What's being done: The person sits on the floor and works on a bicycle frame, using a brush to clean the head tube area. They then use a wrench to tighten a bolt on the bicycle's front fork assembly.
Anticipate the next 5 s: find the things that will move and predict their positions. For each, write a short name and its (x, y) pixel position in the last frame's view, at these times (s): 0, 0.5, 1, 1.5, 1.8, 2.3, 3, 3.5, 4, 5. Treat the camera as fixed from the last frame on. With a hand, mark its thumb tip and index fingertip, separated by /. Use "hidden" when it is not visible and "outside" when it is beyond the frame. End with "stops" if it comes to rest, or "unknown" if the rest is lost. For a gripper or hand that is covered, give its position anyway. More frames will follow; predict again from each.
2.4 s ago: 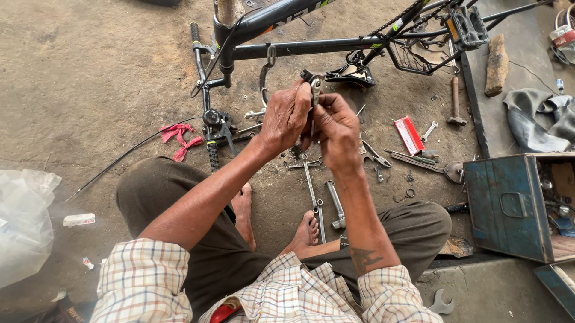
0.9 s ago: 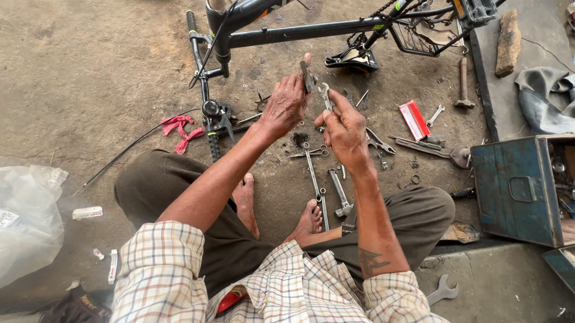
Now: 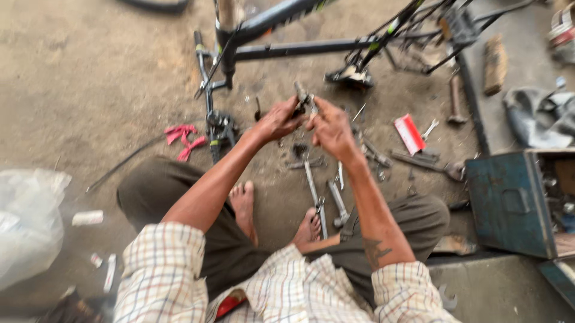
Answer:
bicycle brake caliper: (298, 100) (272, 172) (271, 185) (272, 184) (273, 179) (268, 185) (263, 193) (265, 191) (267, 190) (280, 152)
small silver open-ended wrench: (313, 108) (289, 163) (280, 181) (278, 177) (275, 178) (269, 179) hidden hidden hidden (294, 185)
left hand: (310, 114)/(306, 98) (280, 179)/(273, 176) (279, 191)/(279, 184) (283, 190)/(277, 183) (283, 184)/(277, 178) (268, 161)/(271, 167) (275, 175)/(274, 176) unknown
right hand: (312, 117)/(309, 95) (293, 167)/(290, 154) (286, 184)/(280, 174) (284, 177)/(279, 175) (278, 170)/(277, 173) (268, 176)/(267, 182) (266, 175)/(268, 185) unknown

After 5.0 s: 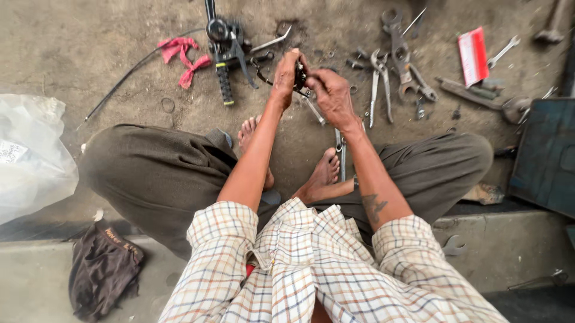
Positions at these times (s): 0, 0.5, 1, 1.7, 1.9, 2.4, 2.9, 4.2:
bicycle brake caliper: (297, 75) (345, 7) outside outside outside outside outside (332, 34)
left hand: (295, 42)/(306, 62) outside outside outside outside outside outside outside
right hand: (313, 81)/(313, 76) (365, 13)/(364, 4) outside outside outside outside outside (357, 6)/outside

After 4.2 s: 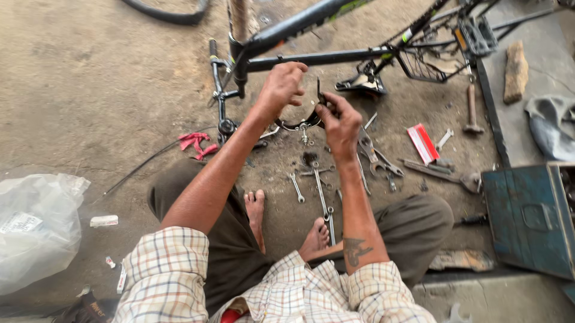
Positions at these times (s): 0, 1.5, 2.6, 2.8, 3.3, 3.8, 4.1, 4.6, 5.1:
bicycle brake caliper: (305, 122) (286, 73) (285, 58) (285, 59) (297, 59) (319, 76) (317, 84) stops
left hand: (297, 74)/(301, 69) (275, 46)/(280, 60) (263, 37)/(293, 53) (254, 38)/(288, 53) (270, 52)/(302, 43) (295, 74)/(326, 44) (294, 78)/(332, 56) (294, 78)/(330, 59) (289, 76)/(329, 59)
right hand: (319, 106)/(322, 93) (281, 128)/(329, 69) (299, 120)/(326, 62) (293, 123)/(322, 68) (289, 117)/(324, 68) (294, 122)/(330, 60) (294, 121)/(324, 76) (295, 117)/(316, 88) (293, 121)/(310, 94)

